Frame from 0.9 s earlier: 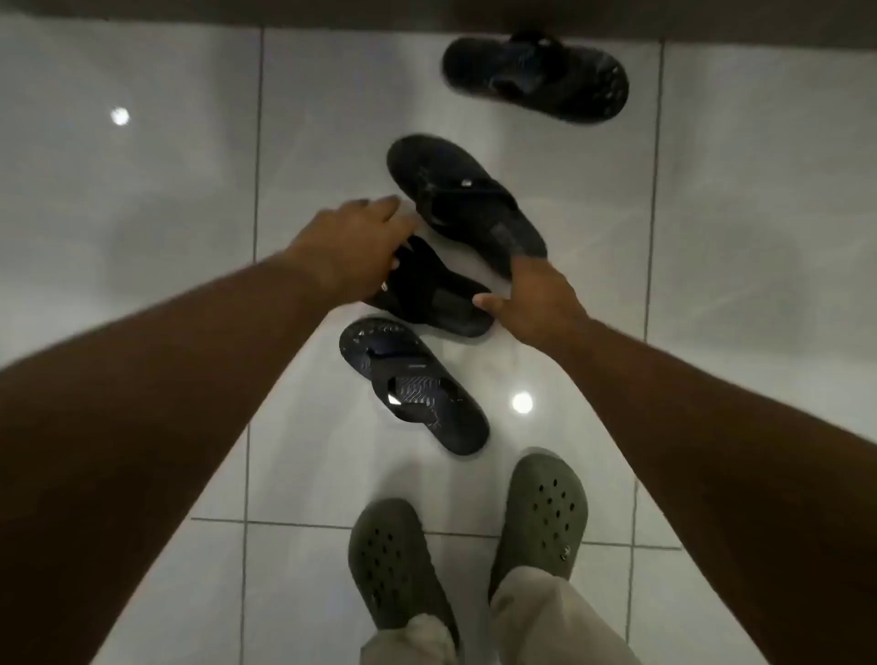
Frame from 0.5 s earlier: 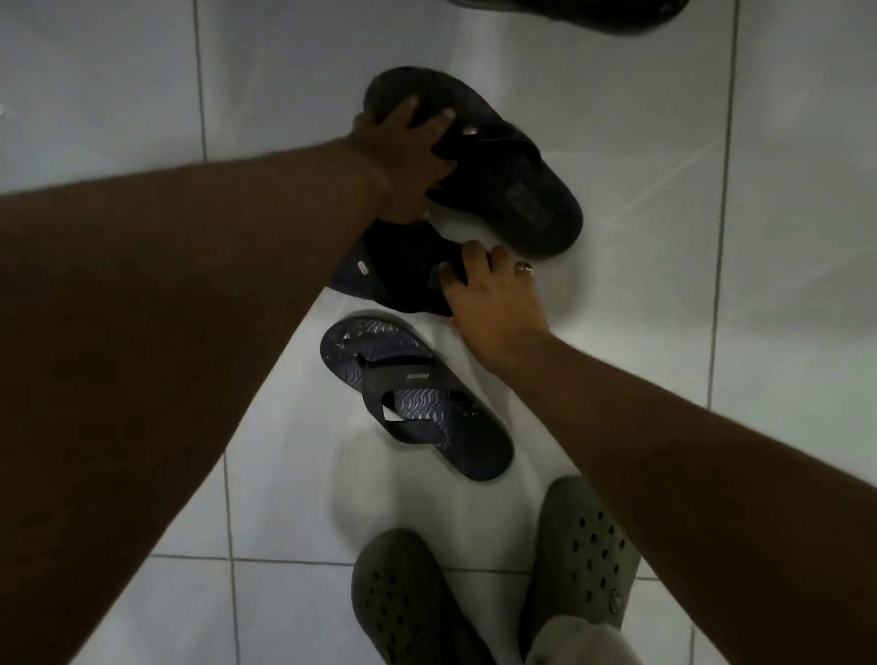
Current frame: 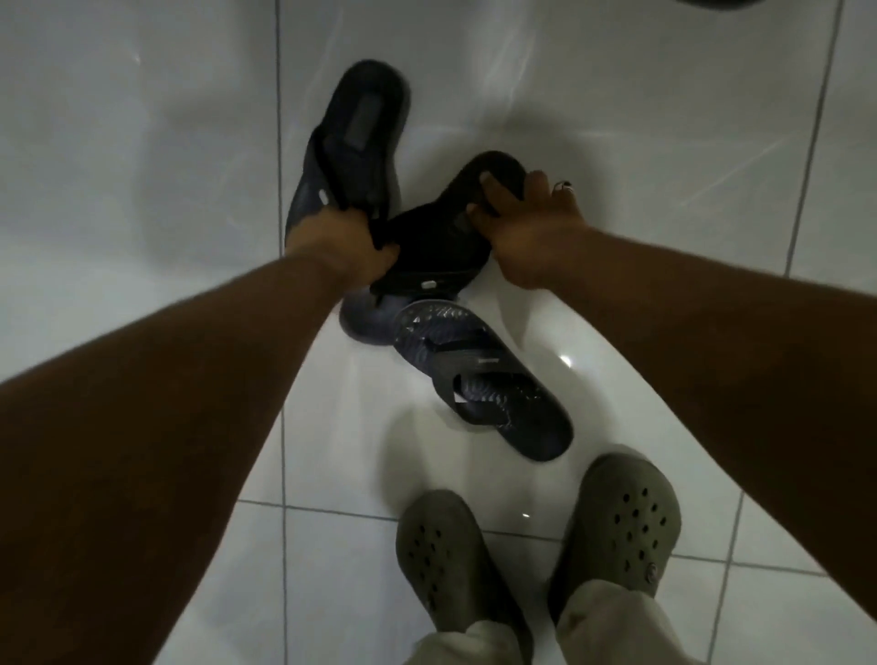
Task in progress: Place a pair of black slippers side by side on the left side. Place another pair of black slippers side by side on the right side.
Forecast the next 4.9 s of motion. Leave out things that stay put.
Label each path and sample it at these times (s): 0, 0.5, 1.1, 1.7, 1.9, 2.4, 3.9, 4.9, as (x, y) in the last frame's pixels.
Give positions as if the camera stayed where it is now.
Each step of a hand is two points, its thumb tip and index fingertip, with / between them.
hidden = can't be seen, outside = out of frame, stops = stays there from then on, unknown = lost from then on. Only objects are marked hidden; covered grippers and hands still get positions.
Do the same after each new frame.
black slipper with metal stud: (348, 165) (323, 231) (298, 318) stops
black slipper with metal stud: (433, 247) (405, 280) (381, 316) (386, 321) stops
black flip-flop with patterned insole: (482, 380) (482, 380) (482, 380) (482, 380) (499, 430) (607, 306) (585, 374) (775, 389)
black flip-flop with patterned insole: outside outside outside outside outside outside (705, 383) outside
left hand: (395, 246)/(354, 227) (362, 270)/(340, 228) (339, 342)/(312, 308) (468, 402)/(493, 341) (482, 411)/(500, 371) (585, 338)/(558, 241) (556, 391)/(571, 326) (724, 407)/(728, 355)
right hand: (501, 248)/(480, 201) (408, 300)/(430, 265) (393, 324)/(401, 266) (482, 455)/(524, 373) (506, 430)/(535, 368) (590, 226)/(577, 208) (642, 401)/(664, 342) (808, 429)/(844, 361)

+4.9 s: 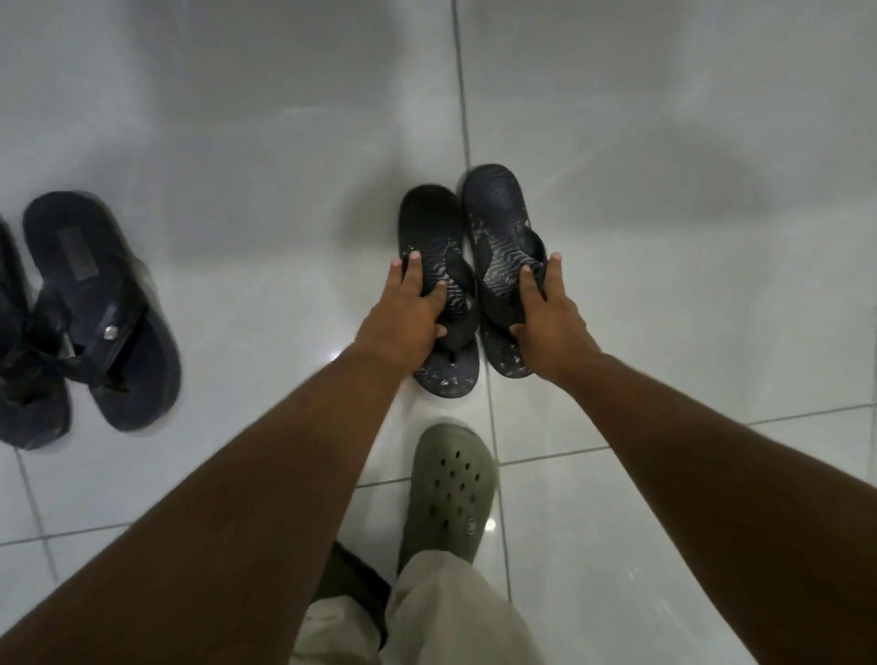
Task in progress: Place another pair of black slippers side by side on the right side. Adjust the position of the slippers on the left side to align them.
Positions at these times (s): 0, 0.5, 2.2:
black slipper with metal stud: (21, 354) hidden outside
black slipper with metal stud: (99, 313) (99, 313) (41, 328)
black flip-flop with patterned insole: (440, 291) (531, 292) hidden
black flip-flop with patterned insole: (504, 269) (613, 275) hidden
left hand: (439, 322)/(440, 277) (544, 317)/(543, 273) outside
right hand: (515, 327)/(528, 263) (611, 327)/(635, 266) (37, 369)/(52, 308)

